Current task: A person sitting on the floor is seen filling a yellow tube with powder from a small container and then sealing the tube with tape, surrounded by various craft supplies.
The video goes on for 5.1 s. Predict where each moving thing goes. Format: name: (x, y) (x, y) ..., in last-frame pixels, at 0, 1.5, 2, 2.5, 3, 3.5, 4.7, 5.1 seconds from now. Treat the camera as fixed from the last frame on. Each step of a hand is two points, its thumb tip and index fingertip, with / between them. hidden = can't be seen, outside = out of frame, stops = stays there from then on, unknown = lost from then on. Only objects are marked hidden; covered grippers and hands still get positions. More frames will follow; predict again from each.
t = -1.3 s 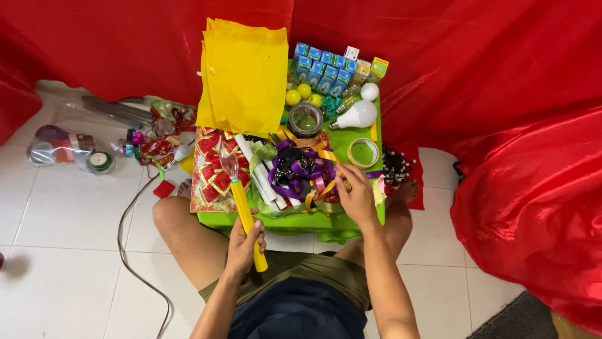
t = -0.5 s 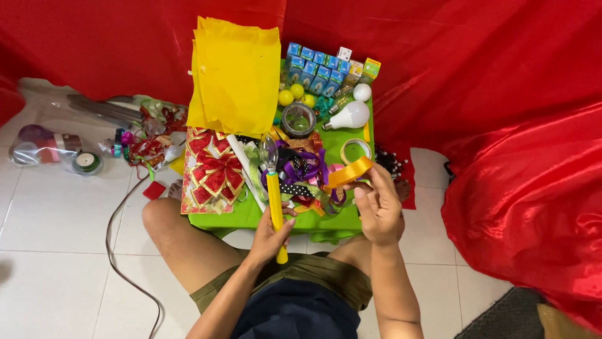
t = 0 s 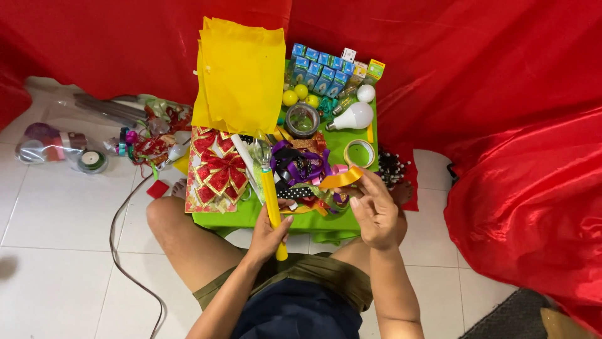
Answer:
yellow tube with candle bulb: (271, 198) (289, 174) (280, 185) (255, 192) (295, 216) stops
orange satin ribbon: (341, 178) (403, 181) (345, 181) (296, 202) (310, 229) (309, 234) (311, 222) (314, 227)
left hand: (291, 216)/(285, 202) (308, 195)/(301, 188) (301, 207)/(295, 197) (280, 202)/(275, 198) (308, 239)/(304, 230) (311, 240)/(306, 232) (297, 228)/(303, 227) (300, 229)/(301, 220)
right hand: (353, 201)/(355, 173) (412, 191)/(416, 169) (354, 194)/(360, 180) (308, 225)/(300, 211) (313, 211)/(301, 212) (303, 213)/(303, 197) (305, 204)/(306, 199) (307, 200)/(311, 198)

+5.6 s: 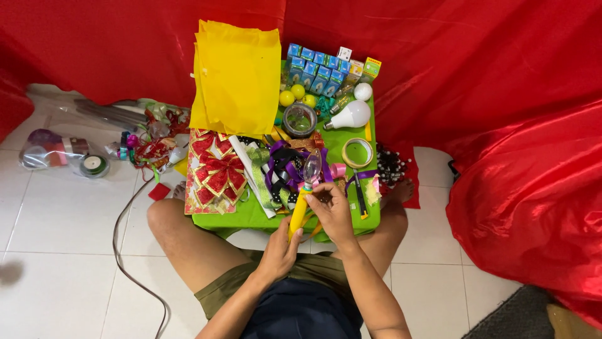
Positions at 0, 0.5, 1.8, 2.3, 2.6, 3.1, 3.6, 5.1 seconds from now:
orange satin ribbon: (314, 226) (318, 224) (317, 228) (305, 200) (303, 200) stops
left hand: (298, 228)/(301, 220) (302, 235)/(300, 222) (306, 215)/(306, 192) (303, 216)/(297, 189) (295, 213)/(287, 186) (297, 218)/(289, 189) (300, 217)/(288, 191) (288, 210)/(294, 198)
right hand: (306, 196)/(310, 191) (313, 202)/(322, 187) (311, 201)/(327, 194) (304, 203)/(314, 189) (310, 204)/(310, 207) stops

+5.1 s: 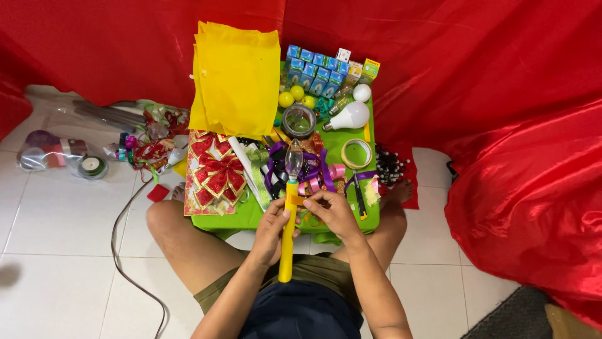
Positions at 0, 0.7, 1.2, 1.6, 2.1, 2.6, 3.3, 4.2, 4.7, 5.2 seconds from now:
yellow tube with candle bulb: (290, 215) (290, 212) (292, 214) (292, 213) (292, 212) (287, 209) (293, 210) (291, 212) (276, 206) (277, 210)
orange satin ribbon: (297, 200) (296, 200) (297, 202) (296, 202) (295, 203) (294, 204) (296, 203) (292, 204) (271, 194) (269, 200)
left hand: (287, 209)/(293, 197) (290, 212)/(293, 200) (288, 210)/(297, 200) (296, 219)/(295, 203) (287, 212)/(296, 201) (294, 217)/(291, 201) (298, 220)/(294, 203) (290, 212)/(295, 208) (262, 195)/(274, 192) (269, 204)/(274, 198)
right hand: (305, 204)/(305, 207) (303, 207)/(303, 210) (301, 207)/(302, 209) (302, 206)/(303, 209) (303, 206)/(303, 208) (303, 208)/(304, 211) (302, 208)/(303, 210) (297, 216)/(299, 214) (300, 226)/(308, 213) (311, 235)/(298, 229)

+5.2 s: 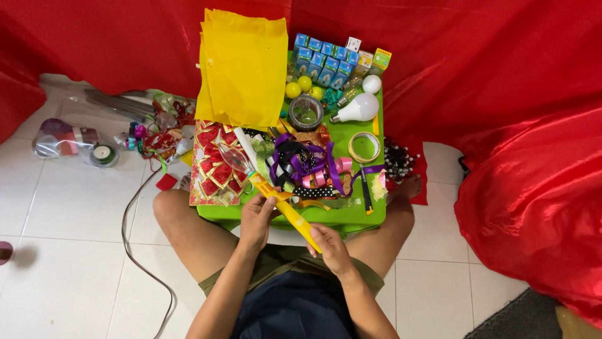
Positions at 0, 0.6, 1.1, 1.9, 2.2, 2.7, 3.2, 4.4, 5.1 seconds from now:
yellow tube with candle bulb: (280, 203) (278, 205) (273, 205) (272, 204) (271, 207) (272, 202) (271, 207) (270, 206) (267, 200)
left hand: (273, 197)/(277, 191) (274, 200)/(278, 191) (276, 203)/(277, 192) (279, 205)/(278, 190) (279, 207)/(278, 190) (280, 207)/(278, 191) (284, 209)/(281, 191) (286, 214)/(282, 189) (283, 206)/(278, 190)
right hand: (314, 229)/(301, 222) (310, 232)/(305, 221) (334, 219)/(312, 215) (315, 233)/(309, 217) (317, 236)/(316, 213) (321, 231)/(314, 220) (321, 233)/(315, 215) (325, 227)/(310, 226) (309, 235)/(308, 217)

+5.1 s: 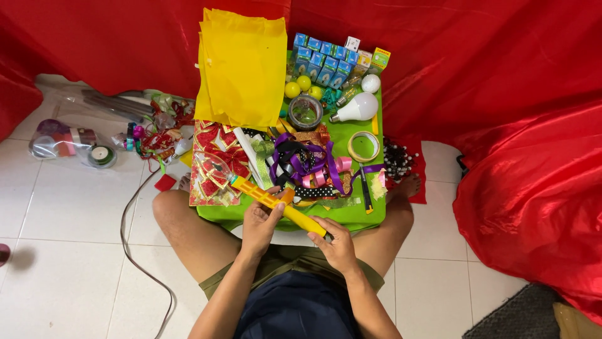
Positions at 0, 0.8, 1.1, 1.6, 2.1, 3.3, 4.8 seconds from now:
left hand: (282, 205)/(278, 188) (285, 207)/(281, 187) (283, 206)/(280, 189) (288, 213)/(283, 191) (288, 208)/(282, 188) (290, 212)/(285, 189) (293, 218)/(291, 194)
right hand: (308, 233)/(308, 216) (318, 233)/(310, 222) (309, 235)/(309, 217) (322, 230)/(308, 225) (308, 235)/(310, 217) (317, 230)/(309, 220) (317, 221)/(315, 206)

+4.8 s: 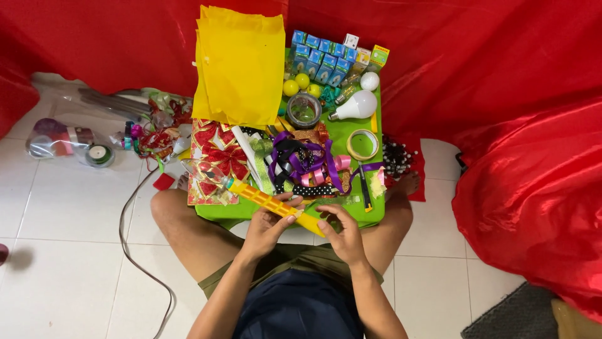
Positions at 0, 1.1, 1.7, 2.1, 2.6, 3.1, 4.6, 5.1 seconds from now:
left hand: (294, 219)/(291, 194) (300, 226)/(296, 202) (300, 224)/(297, 200) (296, 220)/(292, 201) (296, 218)/(291, 200) (295, 220)/(293, 200) (292, 215)/(282, 187) (291, 210)/(267, 184)
right hand: (318, 221)/(317, 207) (299, 220)/(304, 217) (305, 218)/(310, 198) (303, 224)/(298, 215) (303, 223)/(297, 209) (313, 218)/(309, 204) (319, 219)/(309, 213) (315, 221)/(307, 213)

